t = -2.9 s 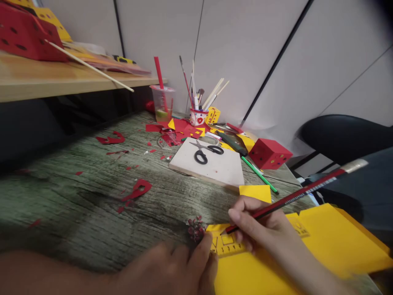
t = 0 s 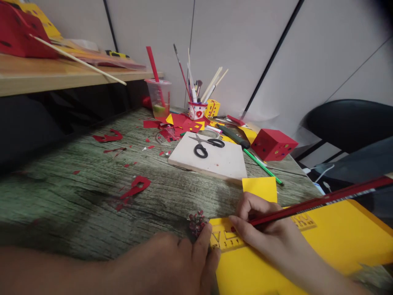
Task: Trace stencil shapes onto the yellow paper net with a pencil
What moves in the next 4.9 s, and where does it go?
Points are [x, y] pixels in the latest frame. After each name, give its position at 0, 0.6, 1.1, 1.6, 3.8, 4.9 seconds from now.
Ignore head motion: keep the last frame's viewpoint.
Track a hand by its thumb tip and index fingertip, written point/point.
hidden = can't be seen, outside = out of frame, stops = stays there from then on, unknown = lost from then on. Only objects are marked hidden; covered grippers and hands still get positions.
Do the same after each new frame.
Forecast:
red and black pencil: [313, 204] [320, 201] [327, 216] [329, 257] [314, 275] [335, 209]
clear stencil ruler: [262, 229] [263, 230] [263, 231] [266, 233] [268, 264] hidden
left hand: [196, 266]/[219, 252] [198, 264]/[217, 251] [193, 263]/[215, 249] [200, 268]/[219, 252] [196, 286]/[216, 272] unknown
right hand: [232, 215]/[249, 232] [240, 220]/[256, 234] [235, 213]/[250, 232] [269, 241]/[264, 226] [281, 263]/[269, 258] [262, 219]/[263, 234]

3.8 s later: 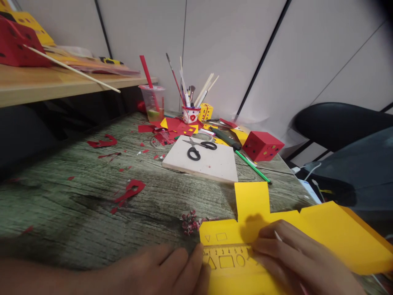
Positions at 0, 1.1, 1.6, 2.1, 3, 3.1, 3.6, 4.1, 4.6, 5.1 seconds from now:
red and black pencil: [292, 262] [306, 202] [304, 212] [300, 213] [304, 226] [303, 210] [309, 226] [306, 210] [308, 203] [303, 250]
clear stencil ruler: [253, 256] hidden hidden hidden [264, 263] [263, 260] [263, 260] [263, 261] [262, 261] [257, 263]
right hand: [265, 254]/[255, 251] [246, 215]/[248, 229] [225, 215]/[232, 227] [223, 223]/[234, 240] [225, 226]/[233, 240] [224, 226]/[234, 241] [226, 227]/[235, 243] [226, 223]/[233, 238] [229, 217]/[236, 235] [257, 245]/[256, 243]

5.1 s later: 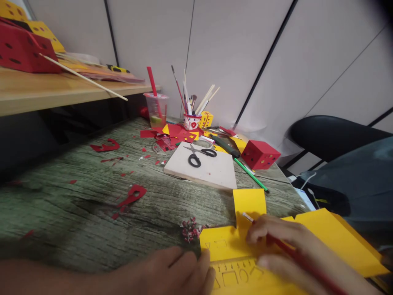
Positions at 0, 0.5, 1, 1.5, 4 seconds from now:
red and black pencil: [298, 258] [258, 236] [281, 256] [280, 251] [274, 249]
clear stencil ruler: [255, 272] [245, 265] [247, 243] [246, 234] [246, 239]
yellow paper cube net: [286, 252] [286, 252] [286, 252] [272, 240] [275, 243]
right hand: [255, 253]/[254, 251] [257, 272]/[248, 263] [253, 254]/[245, 233] [252, 243]/[248, 221] [268, 263]/[258, 250]

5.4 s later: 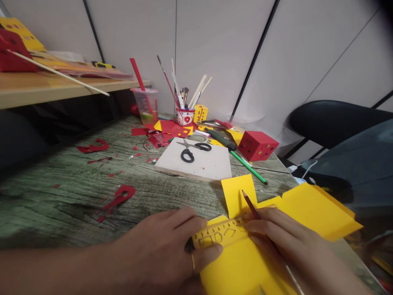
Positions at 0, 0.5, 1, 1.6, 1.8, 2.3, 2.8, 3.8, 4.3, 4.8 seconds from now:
red and black pencil: [270, 242] [269, 243] [268, 244] [267, 244] [268, 246] [268, 245] [322, 219] [301, 234] [306, 229] [302, 208]
clear stencil ruler: [239, 229] [240, 228] [238, 227] [238, 226] [239, 227] [240, 226] [238, 223] [235, 223] [236, 223] [232, 225]
left hand: [212, 288]/[222, 249] [211, 293]/[221, 255] [212, 287]/[219, 252] [211, 283]/[221, 248] [210, 290]/[224, 250] [215, 290]/[229, 246] [214, 291]/[228, 249] [210, 293]/[226, 248] outside/[227, 247] outside/[227, 249]
right hand: [262, 241]/[244, 235] [259, 244]/[241, 232] [254, 243]/[238, 232] [257, 243]/[237, 231] [256, 242]/[240, 234] [252, 239]/[236, 230] [264, 218]/[267, 228] [245, 223]/[252, 236] [249, 226]/[258, 238] [233, 218]/[249, 230]

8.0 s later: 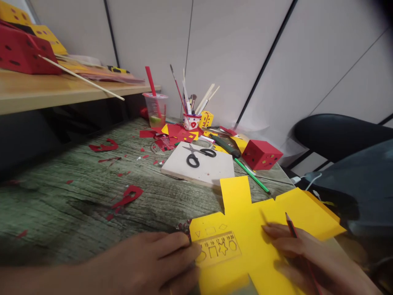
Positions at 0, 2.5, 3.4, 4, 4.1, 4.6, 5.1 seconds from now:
red and black pencil: [303, 256] [297, 228] [270, 258] [270, 268] [269, 268] [270, 260] [267, 264]
clear stencil ruler: [203, 252] [202, 254] [200, 256] stops
yellow paper cube net: [261, 236] [261, 236] [263, 233] [264, 230] [264, 231] [264, 229] [266, 228]
left hand: [189, 283]/[203, 271] [183, 266]/[194, 274] [184, 289]/[207, 271] [182, 287]/[207, 268] [182, 288]/[205, 270] stops
right hand: [284, 270]/[272, 245] [252, 229]/[255, 231] [219, 238]/[240, 252] [213, 247]/[235, 261] [213, 246]/[235, 260] [220, 241]/[237, 255] [216, 240]/[235, 256]

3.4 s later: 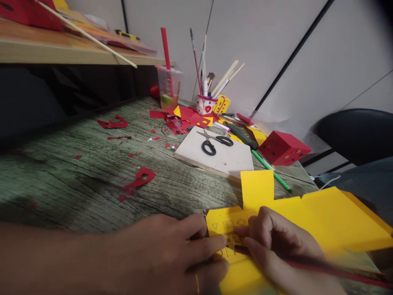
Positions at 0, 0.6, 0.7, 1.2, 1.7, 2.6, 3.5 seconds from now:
red and black pencil: [313, 269] [308, 278] [307, 278] [309, 269] [308, 274] [314, 245] [346, 259]
clear stencil ruler: [220, 251] [219, 253] [219, 253] [221, 251] [220, 252] [220, 252] [229, 249]
left hand: [204, 283]/[228, 267] [203, 281]/[227, 264] [203, 283]/[225, 265] [204, 285]/[227, 267] [203, 286]/[228, 265] [203, 282]/[225, 265] [215, 279]/[233, 266]
right hand: [243, 235]/[268, 253] [234, 242]/[261, 262] [233, 241]/[261, 261] [241, 237]/[264, 256] [238, 236]/[263, 258] [241, 226]/[266, 244] [247, 228]/[276, 247]

